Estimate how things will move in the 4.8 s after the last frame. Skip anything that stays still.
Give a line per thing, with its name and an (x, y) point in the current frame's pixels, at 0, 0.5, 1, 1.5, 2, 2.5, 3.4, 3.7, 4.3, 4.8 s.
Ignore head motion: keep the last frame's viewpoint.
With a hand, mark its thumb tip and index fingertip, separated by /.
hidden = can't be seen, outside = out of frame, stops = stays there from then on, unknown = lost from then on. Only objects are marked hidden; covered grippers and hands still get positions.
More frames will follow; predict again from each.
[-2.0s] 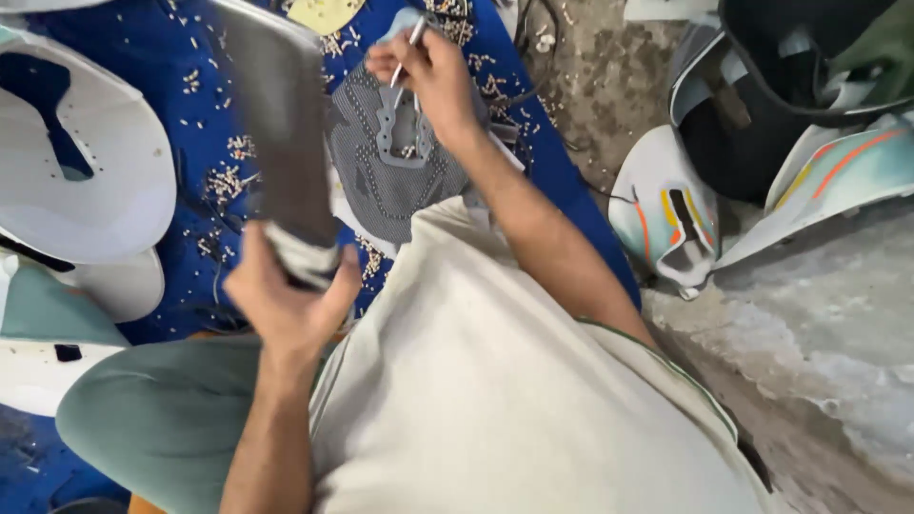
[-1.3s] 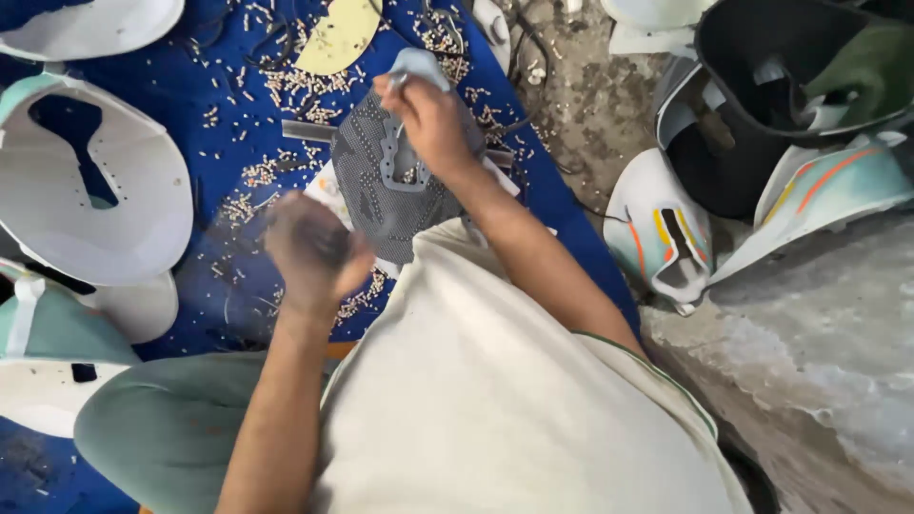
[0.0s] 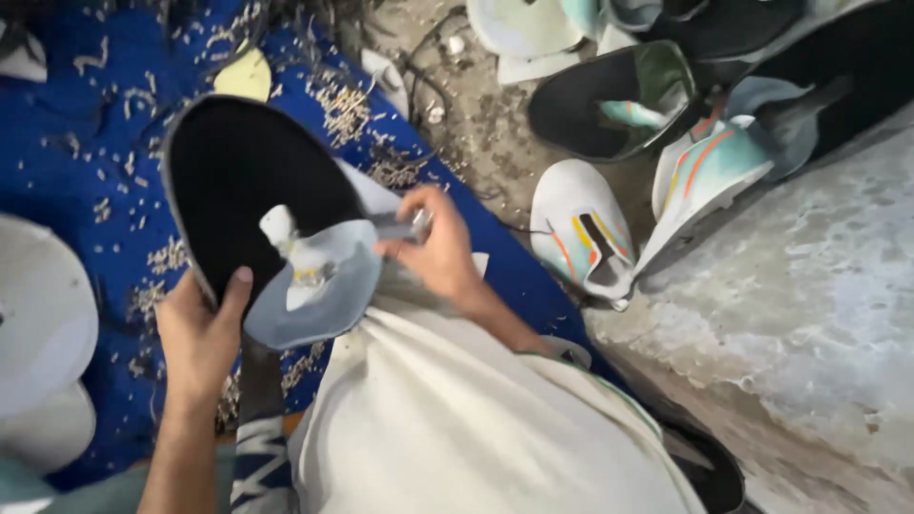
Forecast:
flat metal striking bar with wrapped handle: (260, 421) (260, 421) (260, 421) (253, 408) outside (82, 384) (258, 286) (227, 368) (292, 248) outside
thin metal hole punch: (411, 226) (392, 219) (373, 213) (356, 206) (341, 215) (329, 177) (344, 156) (332, 178) (312, 193) (297, 205)
gray mesh shoe upper: (271, 221) (292, 179) (312, 223) (318, 233) stops
left hand: (246, 266)/(229, 273) (225, 210)/(254, 178) (333, 345)/(331, 289) (297, 442)/(241, 397) (278, 453)/(183, 408) (294, 412)/(235, 396) (313, 344)/(275, 338) (306, 356)/(277, 337) (322, 307)/(278, 301) (268, 476)/(193, 459)
right hand: (374, 248)/(384, 210) (375, 155)/(322, 120) (378, 289)/(358, 255) (345, 215)/(342, 215) (337, 218)/(332, 219) (317, 183)/(315, 186) (333, 156)/(328, 160) (325, 176)/(317, 173) (328, 165)/(323, 154) (284, 210)/(282, 215)

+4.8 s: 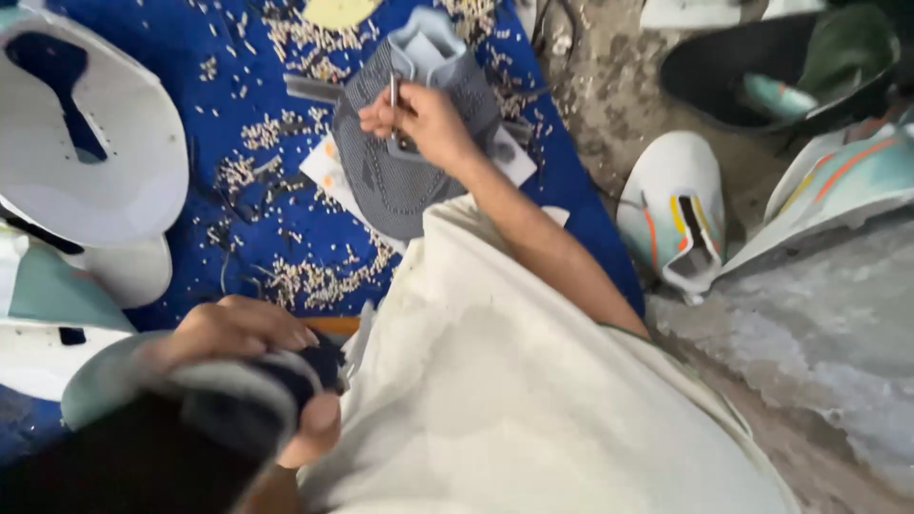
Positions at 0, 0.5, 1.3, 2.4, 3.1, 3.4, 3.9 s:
flat metal striking bar with wrapped handle: (157, 443) (165, 329) (336, 145) (315, 310) (328, 307) stops
thin metal hole punch: (393, 103) (399, 92) (414, 56) (568, 40) (502, 130) (470, 175) hidden
black and olive green shoe upper: (778, 71) (778, 71) (778, 71) (778, 71) (625, 95) (424, 116) (429, 21)
left hand: (339, 351)/(273, 314) (344, 285)/(285, 262) (368, 229)/(328, 217) (304, 327)/(270, 324) (314, 137)/(331, 112) (353, 170)/(352, 131) (378, 85)/(402, 63)
right hand: (380, 105)/(376, 110) (387, 85)/(381, 91) (404, 52)/(399, 58) (550, 51)/(535, 35) (588, 122)/(581, 99) (444, 183)/(449, 148) (489, 53)/outside

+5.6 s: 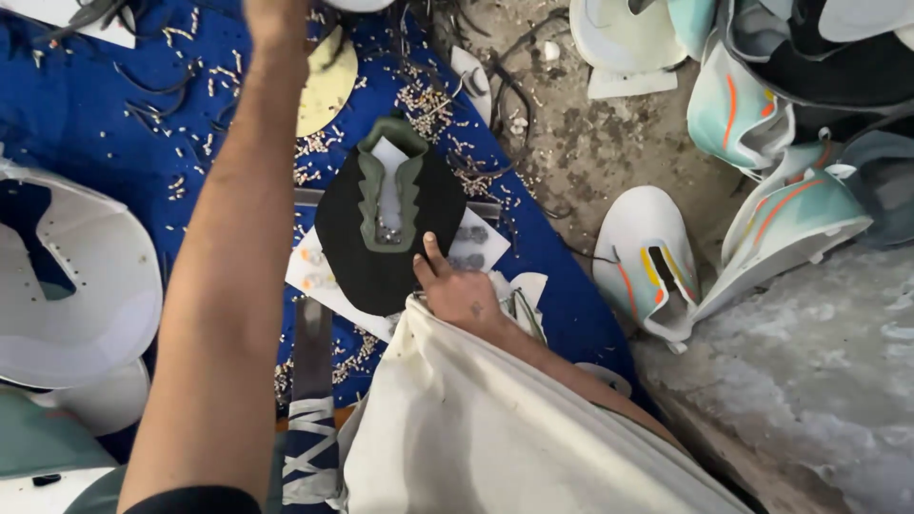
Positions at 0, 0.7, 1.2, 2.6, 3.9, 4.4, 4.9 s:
flat metal striking bar with wrapped handle: (310, 400) (310, 400) (305, 404) (254, 503) (335, 294) (354, 274) outside
thin metal hole punch: hidden hidden (391, 233) (388, 235) (429, 156) (395, 184) (359, 213)
black and olive green shoe upper: (388, 221) (382, 246) stops
white and teal shoe upper with orange stripes: hidden (654, 251) (606, 256) stops
right hand: (432, 288)/(420, 258) (443, 290)/(440, 271) (386, 237)/(381, 233) (389, 237)/(381, 234) (410, 166)/(399, 167) (390, 186)/(387, 175) (349, 226)/(345, 226)

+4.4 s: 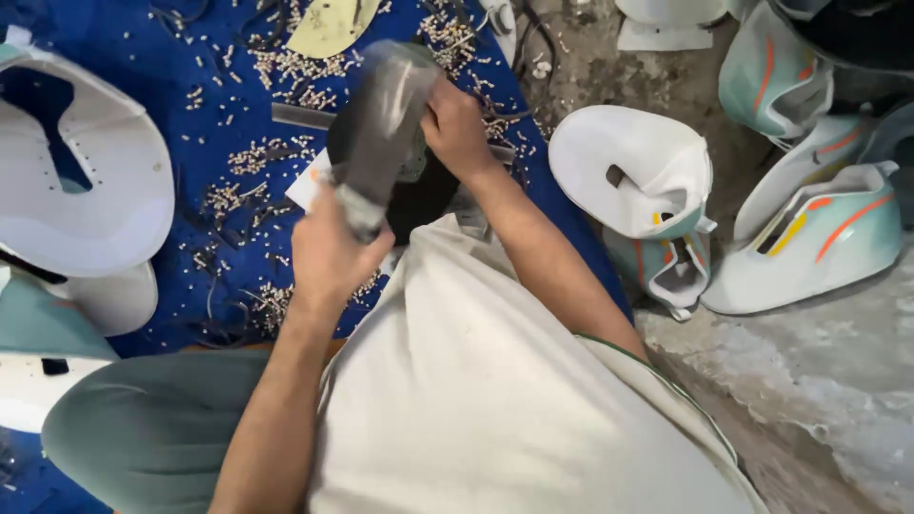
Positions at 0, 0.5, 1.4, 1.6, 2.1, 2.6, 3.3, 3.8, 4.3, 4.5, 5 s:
flat metal striking bar with wrapped handle: (378, 143) (125, 337) (322, 189) (133, 376) (136, 401) (131, 355) (365, 317) stops
thin metal hole punch: (422, 87) (383, 113) (388, 107) (390, 90) (394, 72) (401, 60) (648, 77) (700, 135) hidden hidden hidden
white and teal shoe upper with orange stripes: (631, 171) (631, 171) (631, 171) (631, 171) (631, 171) (631, 171) (631, 171) (616, 164) (389, 114) outside (410, 149)
left hand: (388, 229)/(346, 194) (338, 342)/(256, 306) (354, 261)/(316, 255) (338, 292)/(290, 270) (344, 287)/(306, 275) (346, 275)/(284, 249) (340, 196)/(298, 160) (257, 107)/(249, 81) (351, 93)/(338, 67) (356, 29)/outside (381, 251)/(408, 219)
right hand: (416, 86)/(415, 75) (371, 124)/(367, 125) (376, 118)/(373, 108) (379, 83)/(375, 88) (385, 67)/(383, 77) (388, 56)/(390, 62) (626, 75)/(630, 85) (655, 138)/(680, 125) (455, 132)/(457, 87) (477, 34)/outside (473, 205)/(453, 160)

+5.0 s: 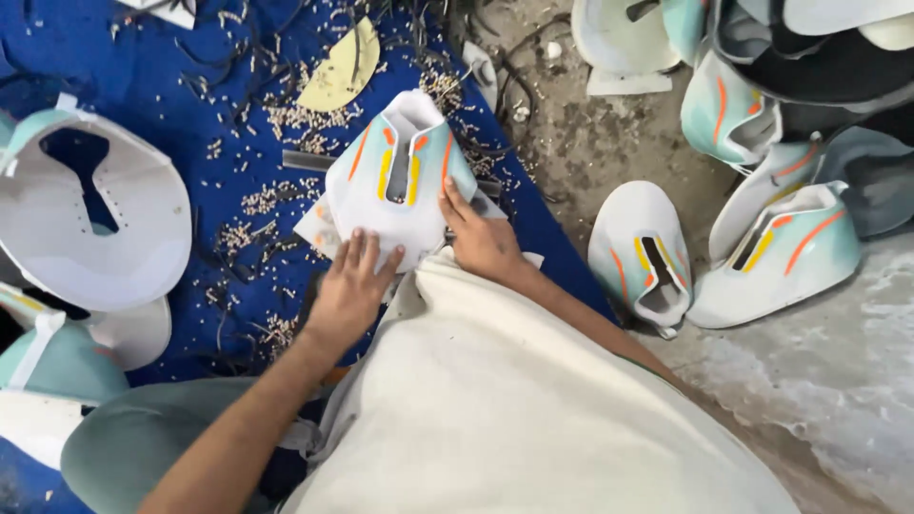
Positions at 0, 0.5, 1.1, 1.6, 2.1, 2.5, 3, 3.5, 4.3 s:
flat metal striking bar with wrapped handle: (306, 393) (318, 347) (196, 428) (189, 342) (250, 220) (361, 192) (357, 195) (354, 199) (231, 240)
thin metal hole punch: hidden (411, 166) (403, 201) (421, 151) (417, 121) (435, 106) (446, 91) (454, 94) (384, 154)
left hand: (376, 280)/(401, 248) (335, 381)/(286, 326) (358, 360)/(307, 315) (365, 343)/(315, 312) (367, 311)/(321, 289) (384, 281)/(344, 267) (384, 287)/(345, 270) (377, 269)/(343, 249) (340, 337)/(287, 318)
right hand: (462, 232)/(441, 191) (402, 173)/(399, 169) (397, 206)/(386, 193) (412, 151)/(408, 153) (410, 121)/(405, 128) (422, 111)/(415, 112) (429, 100)/(419, 109) (436, 101)/(422, 102) (380, 149)/(378, 153)

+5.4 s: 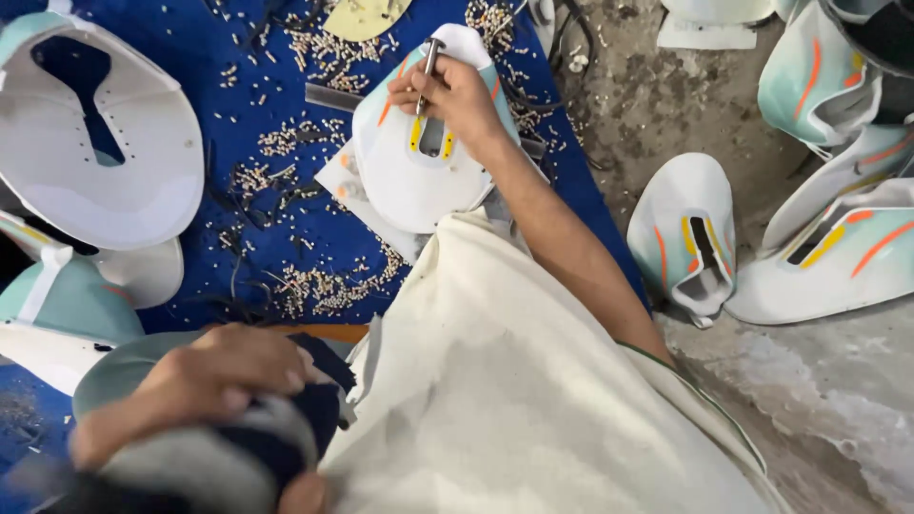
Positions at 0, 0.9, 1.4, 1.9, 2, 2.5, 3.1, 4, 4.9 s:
flat metal striking bar with wrapped handle: (186, 471) (367, 148) (352, 138) (356, 137) (306, 108) (311, 241) (340, 256) (340, 256) (323, 294)
thin metal hole punch: (426, 76) (436, 53) (459, 27) (455, 24) (447, 24) (533, 50) (540, 35) (553, 8) (466, 113)
white and teal shoe upper with orange stripes: (428, 136) (428, 136) (428, 136) (428, 136) (428, 136) (428, 136) outside hidden hidden
white and teal shoe upper with orange stripes: (683, 236) (683, 236) (683, 236) (683, 236) (683, 236) (683, 236) (731, 216) outside (411, 134)
left hand: (331, 435)/(227, 372) (387, 232)/(347, 219) (386, 225)/(349, 210) (387, 219)/(352, 201) (376, 228)/(334, 206) (336, 308)/(303, 297) (354, 26)/(322, 9) (382, 47)/(399, 18) (350, 336)/(294, 277)
right hand: (414, 72)/(405, 78) (425, 55)/(419, 60) (439, 29)/(431, 38) (438, 28)/(432, 37) (440, 12)/(435, 21) (531, 48)/(523, 45) (675, 251)/(717, 234) (517, 37)/outside (457, 124)/(448, 117)

